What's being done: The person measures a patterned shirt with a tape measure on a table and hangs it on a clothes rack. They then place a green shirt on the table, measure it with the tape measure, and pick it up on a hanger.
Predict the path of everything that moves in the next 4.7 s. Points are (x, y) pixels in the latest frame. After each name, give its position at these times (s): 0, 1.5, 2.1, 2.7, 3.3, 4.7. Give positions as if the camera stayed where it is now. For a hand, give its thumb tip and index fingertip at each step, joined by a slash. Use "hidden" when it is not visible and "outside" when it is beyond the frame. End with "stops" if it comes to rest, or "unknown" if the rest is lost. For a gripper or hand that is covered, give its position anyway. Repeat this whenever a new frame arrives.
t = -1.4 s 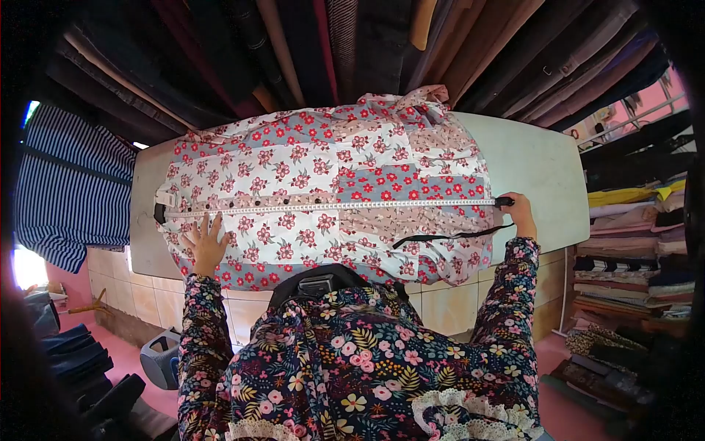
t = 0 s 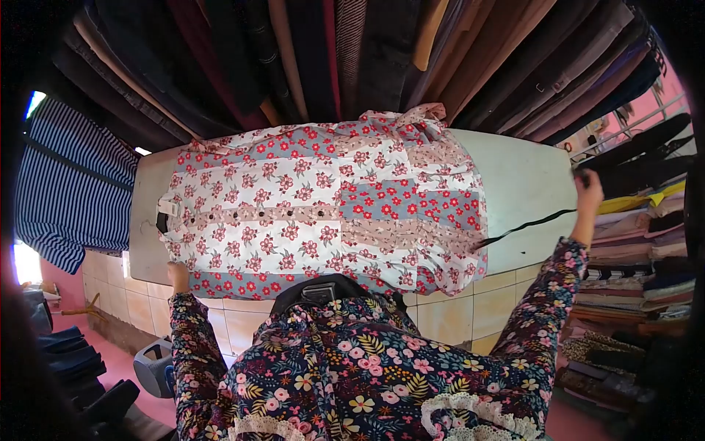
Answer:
floral patchwork shirt on hanger: (325, 207) (173, 161) (163, 96) (206, 78) (232, 55) outside
black tape measure with strap: (582, 176) (482, 363) stops
left hand: (178, 260)/(173, 261) (116, 154)/(114, 147) (135, 87)/(127, 62) (183, 282)/(188, 278) (188, 295)/(191, 292) (200, 348)/(200, 343)
right hand: (578, 176)/(584, 169) (190, 35)/(178, 12) outside unknown

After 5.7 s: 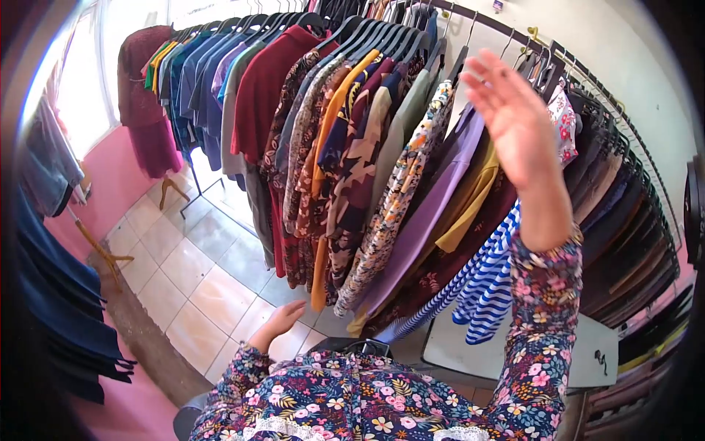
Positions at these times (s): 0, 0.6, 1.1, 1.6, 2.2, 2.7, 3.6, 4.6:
light green V-neck shirt on hanger: (397, 143) (393, 157) (421, 135) (426, 138) (423, 188) (413, 328) (551, 418) (577, 357)
left hand: (304, 310)/(304, 302) (249, 365)/(247, 365) (243, 363)/(241, 362) (250, 354)/(249, 351) (282, 305)/(286, 292) (370, 278)/(373, 229) (557, 353)/(574, 325) (569, 311)/(569, 306)
right hand: (505, 70)/(482, 56) (404, 79)/(419, 89) (448, 69)/(445, 69) (452, 83)/(450, 83) (456, 137)/(455, 128) (496, 371)/(492, 354) (595, 404)/(593, 401) (633, 327)/(636, 319)

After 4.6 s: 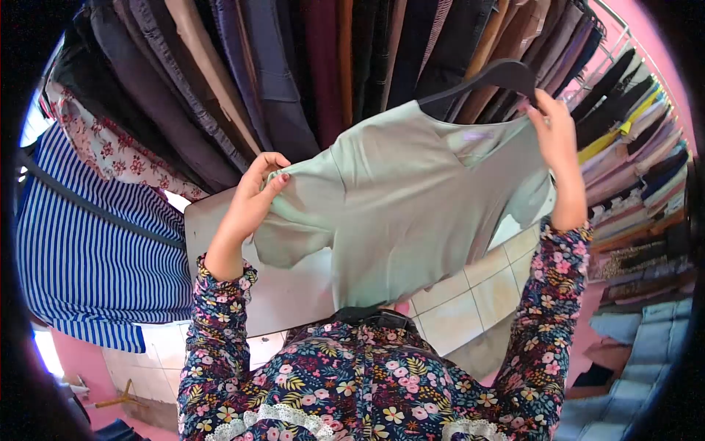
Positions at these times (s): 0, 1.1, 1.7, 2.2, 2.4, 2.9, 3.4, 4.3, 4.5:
black tape measure with strap: (516, 143) (516, 143) (516, 143) (510, 202) (496, 182) (498, 150) (480, 197) (314, 224) (303, 221)
light green V-neck shirt on hanger: (419, 209) (354, 240) (346, 243) stops
left hand: (290, 178)/(290, 168) (307, 238)/(295, 212) (312, 216)/(301, 192) (266, 249)/(253, 232) (258, 240)/(243, 223) (261, 249)/(249, 233) (272, 243)/(262, 226) (300, 229)/(301, 229) (280, 227)/(278, 225)
right hand: (532, 107)/(530, 90) (421, 191)/(429, 173) (430, 189)/(436, 170) (501, 200)/(509, 193) (485, 176)/(492, 169) (486, 145)/(490, 132) (468, 198)/(467, 171) (316, 230)/(311, 219) (308, 227)/(302, 217)

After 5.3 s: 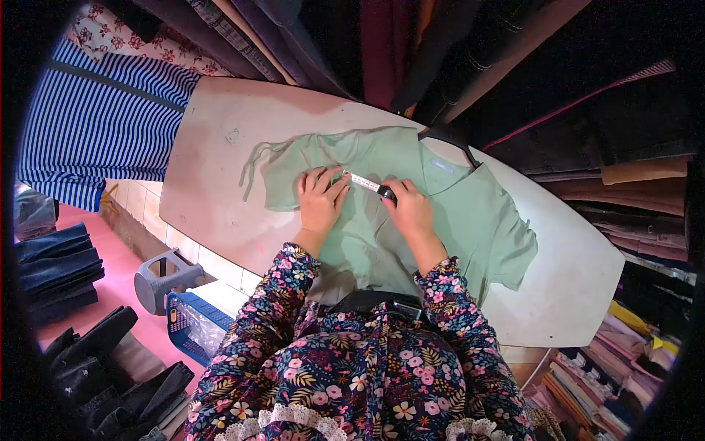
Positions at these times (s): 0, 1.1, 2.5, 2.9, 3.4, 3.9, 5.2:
black tape measure with strap: (388, 193) (445, 214) (505, 242) (507, 242) (509, 243) (509, 244) (505, 271)
right hand: (386, 199)/(388, 186) (439, 219)/(443, 205) (494, 245)/(500, 233) (496, 246)/(501, 233) (498, 247)/(500, 234) (497, 246)/(500, 233) (497, 265)/(505, 259)

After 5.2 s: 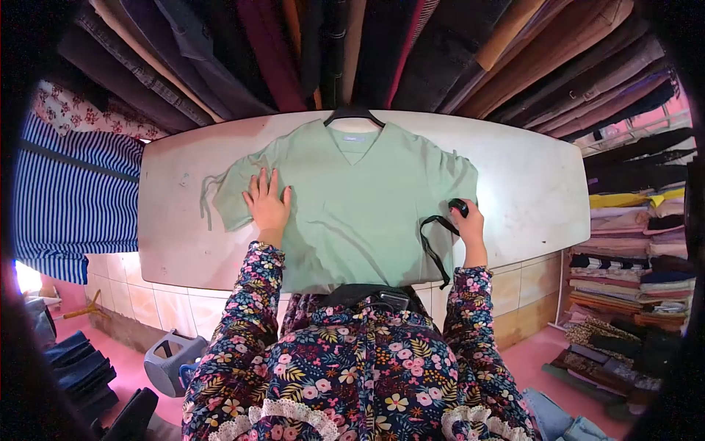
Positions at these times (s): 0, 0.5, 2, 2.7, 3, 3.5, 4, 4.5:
black tape measure with strap: (458, 207) (448, 175) (399, 183) (423, 183) (421, 183) (421, 184) (474, 188) (474, 211)
light green V-neck shirt on hanger: (352, 209) (330, 213) (341, 231) stops
left hand: (287, 189)/(275, 170) (260, 212)/(246, 194) (383, 173)/(384, 175) (358, 166)/(355, 164) (357, 167)/(353, 164) (356, 168)/(352, 164) (393, 185)/(400, 166) (397, 202)/(404, 174)
right hand: (453, 210)/(459, 201) (442, 176)/(446, 172) (398, 187)/(402, 173) (421, 190)/(424, 177) (420, 190)/(423, 177) (419, 191)/(424, 178) (468, 189)/(473, 181) (469, 212)/(473, 207)

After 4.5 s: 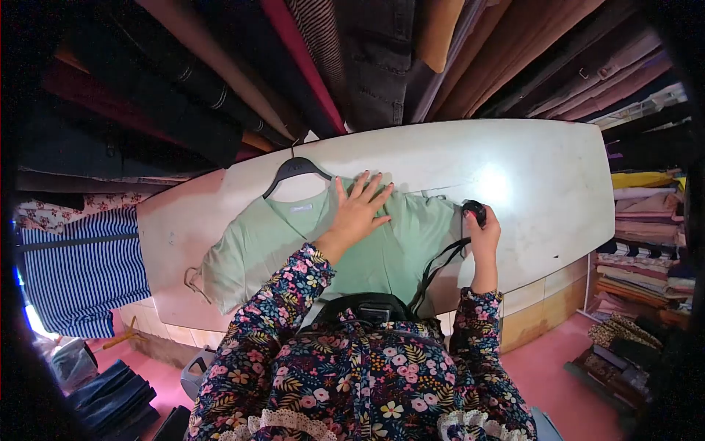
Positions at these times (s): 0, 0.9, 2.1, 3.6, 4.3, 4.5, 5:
black tape measure with strap: (474, 212) (448, 210) (467, 208) hidden hidden hidden (504, 163)
light green V-neck shirt on hanger: (336, 251) (336, 251) (336, 251) (336, 236) (337, 209) (262, 216) (302, 216)
left hand: (385, 217)/(389, 186) (383, 192)/(379, 191) (376, 190)/(372, 188) (273, 179)/(268, 172) (204, 249)/(202, 243) (191, 273)/(193, 268) (214, 270)/(210, 268)
right hand: (468, 213)/(473, 206) (445, 216)/(449, 202) (461, 215)/(465, 202) (428, 305)/(432, 287) (565, 196)/(571, 178) (451, 69)/(448, 51) (500, 155)/(506, 145)

